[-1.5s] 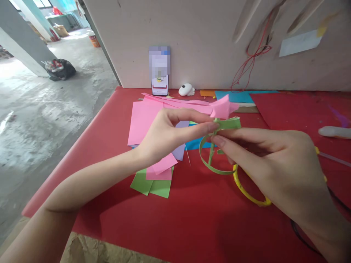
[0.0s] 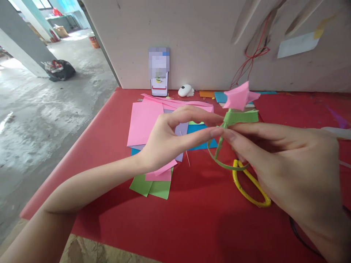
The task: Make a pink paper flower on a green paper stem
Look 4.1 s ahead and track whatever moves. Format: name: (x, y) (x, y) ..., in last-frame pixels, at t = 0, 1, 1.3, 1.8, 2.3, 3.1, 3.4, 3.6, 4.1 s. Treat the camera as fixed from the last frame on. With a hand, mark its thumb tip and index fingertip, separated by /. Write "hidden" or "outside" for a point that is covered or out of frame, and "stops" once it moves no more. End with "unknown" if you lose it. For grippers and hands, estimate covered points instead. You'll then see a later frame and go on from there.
pink paper flower with green stem and strip: (227, 123) (209, 133) (210, 132) (212, 129) (208, 127) (206, 127) (208, 122) (213, 119) (216, 121)
left hand: (221, 129)/(225, 127) (208, 128)/(203, 134) (212, 126)/(206, 134) (219, 128)/(214, 136) (218, 126)/(208, 132) (217, 118)/(205, 126) (212, 113)/(212, 122) (198, 108)/(212, 109) (206, 110)/(218, 112)
right hand: (224, 133)/(213, 136) (207, 140)/(201, 153) (209, 138)/(203, 151) (209, 137)/(205, 150) (206, 137)/(194, 137) (202, 139)/(197, 147) (204, 136)/(196, 141) (207, 134)/(200, 138) (208, 131)/(204, 134)

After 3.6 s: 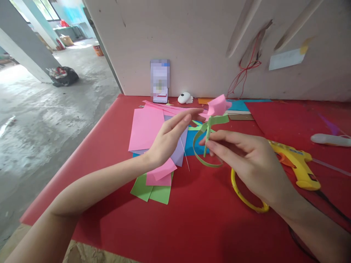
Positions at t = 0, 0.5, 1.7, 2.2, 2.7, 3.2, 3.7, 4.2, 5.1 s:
pink paper flower with green stem and strip: (210, 127) (212, 129) (214, 129) (215, 129) (216, 127) (217, 128) (215, 127) (209, 123) (224, 130)
left hand: (196, 117)/(209, 118) (203, 119)/(214, 121) (218, 139)/(213, 127) (216, 135)/(213, 138) (216, 132)/(205, 137) (214, 138)/(207, 139) (214, 135)/(204, 136) (212, 130)/(203, 110) (223, 148)/(214, 111)
right hand: (204, 140)/(198, 144) (206, 138)/(202, 140) (198, 150)/(201, 136) (202, 143)/(201, 135) (204, 144)/(202, 134) (203, 145)/(204, 140) (202, 145)/(199, 141) (210, 140)/(208, 143) (203, 151)/(207, 151)

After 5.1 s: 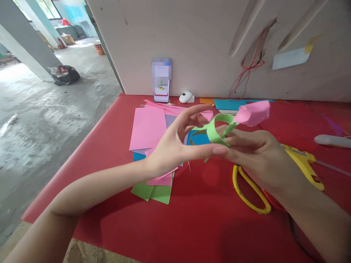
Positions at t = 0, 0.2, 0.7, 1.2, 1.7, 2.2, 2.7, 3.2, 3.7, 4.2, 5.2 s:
pink paper flower with green stem and strip: (228, 130) (221, 138) (211, 138) (210, 137) (214, 138) (216, 136) (221, 138) (223, 142) (223, 149) (223, 148) (225, 125)
left hand: (226, 148)/(217, 110) (225, 151)/(232, 114) (216, 137)/(216, 122) (215, 134)/(210, 122) (217, 136)/(214, 125) (214, 129)/(219, 120) (222, 141)/(230, 128) (223, 149)/(235, 132) (221, 148)/(241, 146) (223, 149)/(234, 146) (212, 123)/(214, 118)
right hand: (205, 151)/(209, 151) (201, 161)/(207, 167) (198, 161)/(200, 159) (199, 152)/(193, 145) (210, 140)/(204, 146) (216, 137)/(212, 141) (218, 138)/(212, 133) (211, 141)/(209, 146) (207, 150)/(217, 148) (210, 146)/(212, 141) (222, 126)/(216, 120)

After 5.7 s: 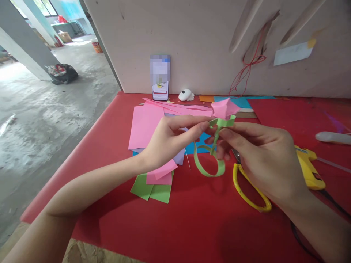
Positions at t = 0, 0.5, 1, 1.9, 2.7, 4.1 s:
pink paper flower with green stem and strip: (218, 130) (220, 124) (224, 125) (220, 123) (218, 124) (225, 123)
left hand: (212, 122)/(223, 134) (212, 121)/(216, 118) (218, 136)/(218, 118) (215, 132)/(218, 130) (214, 133)/(213, 133) (218, 136)/(218, 133)
right hand: (216, 129)/(211, 131) (216, 132)/(212, 135) (217, 133)/(217, 126) (214, 138)/(214, 127) (209, 134)/(204, 131) (216, 131)/(216, 128)

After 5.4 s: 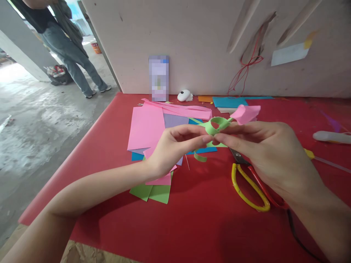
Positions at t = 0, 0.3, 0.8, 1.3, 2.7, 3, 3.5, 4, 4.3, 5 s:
pink paper flower with green stem and strip: (223, 126) (225, 128) (219, 123) (220, 126) (217, 126) (217, 126) (217, 123) stops
left hand: (213, 136)/(212, 137) (211, 136)/(212, 137) (211, 131)/(208, 134) (210, 134)/(209, 137) (210, 133)/(210, 137) (210, 133)/(209, 138) (208, 139)/(210, 132) (207, 134)/(204, 134) (209, 132)/(210, 132) (209, 133)/(209, 135)
right hand: (212, 134)/(210, 126) (207, 137)/(209, 132) (214, 133)/(213, 130) (213, 133)/(211, 131) (211, 136)/(208, 134) (210, 136)/(207, 136) (212, 131)/(210, 131) (209, 134)/(207, 135) (209, 134)/(207, 133) (212, 133)/(207, 136)

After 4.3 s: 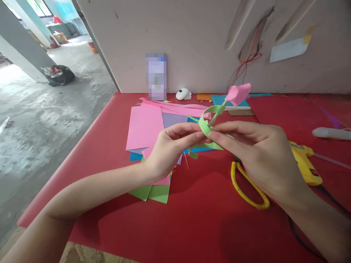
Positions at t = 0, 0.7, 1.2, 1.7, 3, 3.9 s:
pink paper flower with green stem and strip: (214, 120) (216, 121) (217, 123) (221, 123) (220, 127) (220, 131)
yellow hot glue gun: (301, 156) (301, 156) (301, 156) (301, 156) hidden (321, 144)
left hand: (207, 130)/(208, 130) (207, 132)/(207, 134) (209, 134)/(210, 139) (209, 135)/(207, 136) (212, 135)/(208, 139) (211, 138)/(208, 139)
right hand: (207, 133)/(205, 132) (210, 132)/(205, 135) (212, 126)/(209, 123) (213, 126)/(219, 124) unknown

